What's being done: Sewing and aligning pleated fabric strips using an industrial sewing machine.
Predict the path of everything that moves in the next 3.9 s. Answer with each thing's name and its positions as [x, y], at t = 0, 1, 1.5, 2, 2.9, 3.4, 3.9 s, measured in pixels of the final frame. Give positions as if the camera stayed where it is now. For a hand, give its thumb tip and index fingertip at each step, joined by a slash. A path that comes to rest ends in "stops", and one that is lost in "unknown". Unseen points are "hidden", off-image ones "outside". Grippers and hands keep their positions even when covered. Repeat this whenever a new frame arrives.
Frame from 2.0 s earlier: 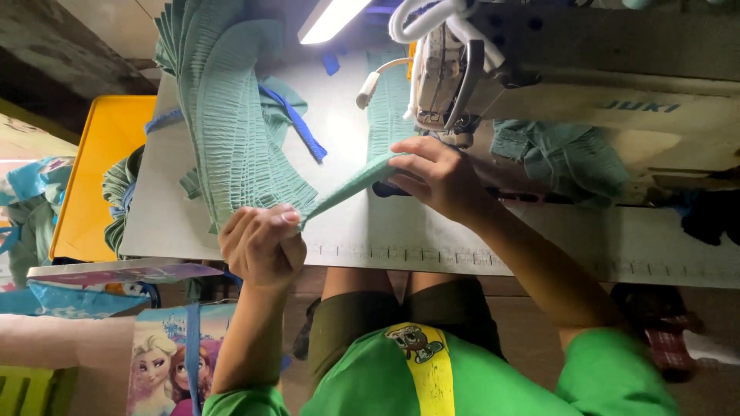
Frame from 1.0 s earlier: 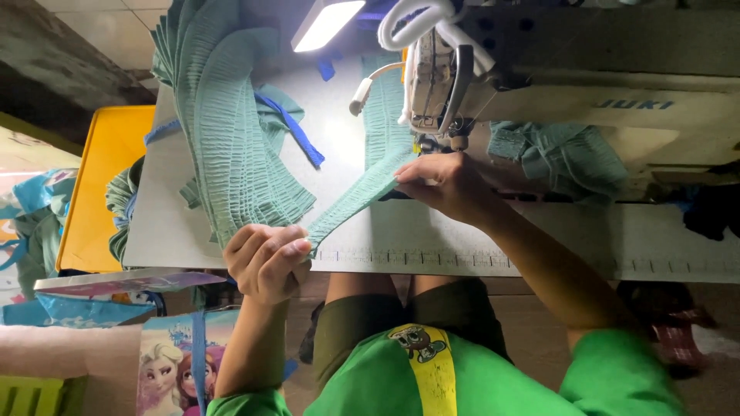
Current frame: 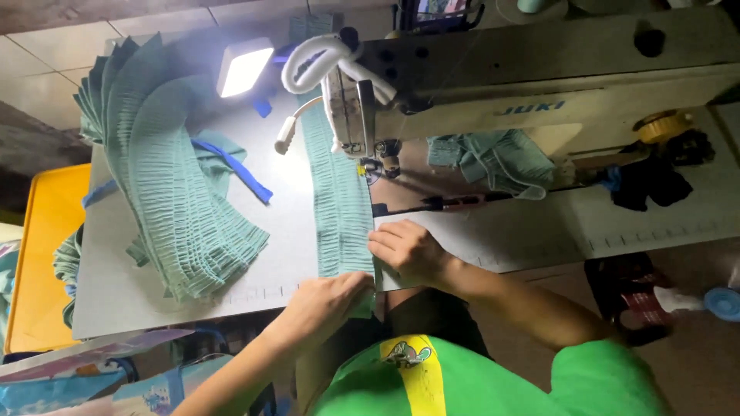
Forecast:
teal pleated fabric strip: [343, 208] [338, 190] [336, 178] [338, 162] [337, 187] stops
left hand: [368, 291]/[362, 286] [360, 224]/[359, 217] [355, 208]/[349, 207] [343, 159]/[340, 159] [359, 252]/[364, 248] [357, 251]/[361, 249] [350, 228]/[348, 229]
right hand: [373, 250]/[370, 247] [370, 249]/[369, 245] [370, 244]/[362, 233] [371, 195]/[360, 189] [354, 221]/[356, 193] [369, 251]/[360, 245] [364, 261]/[365, 259]

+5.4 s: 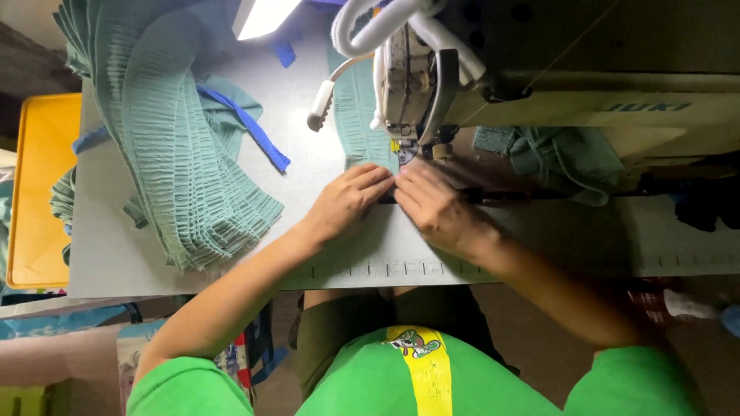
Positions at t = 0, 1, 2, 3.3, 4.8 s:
teal pleated fabric strip: [358, 116] [356, 87] stops
small bunch of teal pleated fabric strips: [173, 144] [173, 144] [175, 152] [347, 321] [131, 168]
left hand: [386, 191]/[392, 183] [248, 201]/[246, 197] [174, 239]/[169, 237] [312, 269]/[341, 273] outside
right hand: [397, 200]/[394, 194] [376, 219]/[366, 213] [251, 279]/[253, 281] [367, 403]/[351, 391] [173, 260]/[177, 247]

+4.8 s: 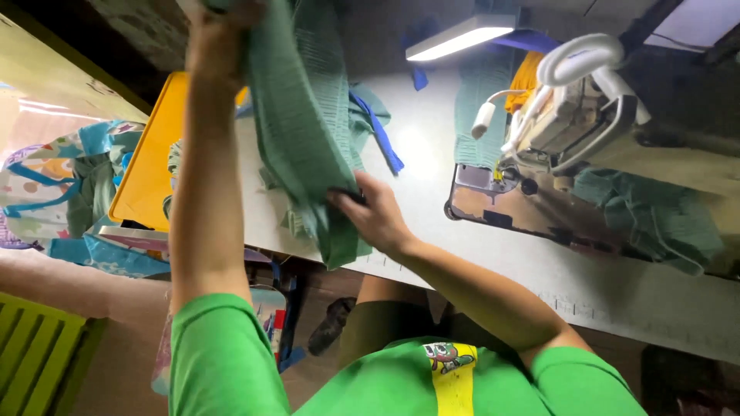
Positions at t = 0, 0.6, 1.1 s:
small bunch of teal pleated fabric strips: [295, 127] [320, 132] [326, 124]
left hand: [262, 21]/[249, 16] [270, 12]/[274, 34] [291, 21]/[285, 15]
right hand: [331, 199]/[332, 192] [335, 190]/[335, 187] [344, 195]/[350, 165]

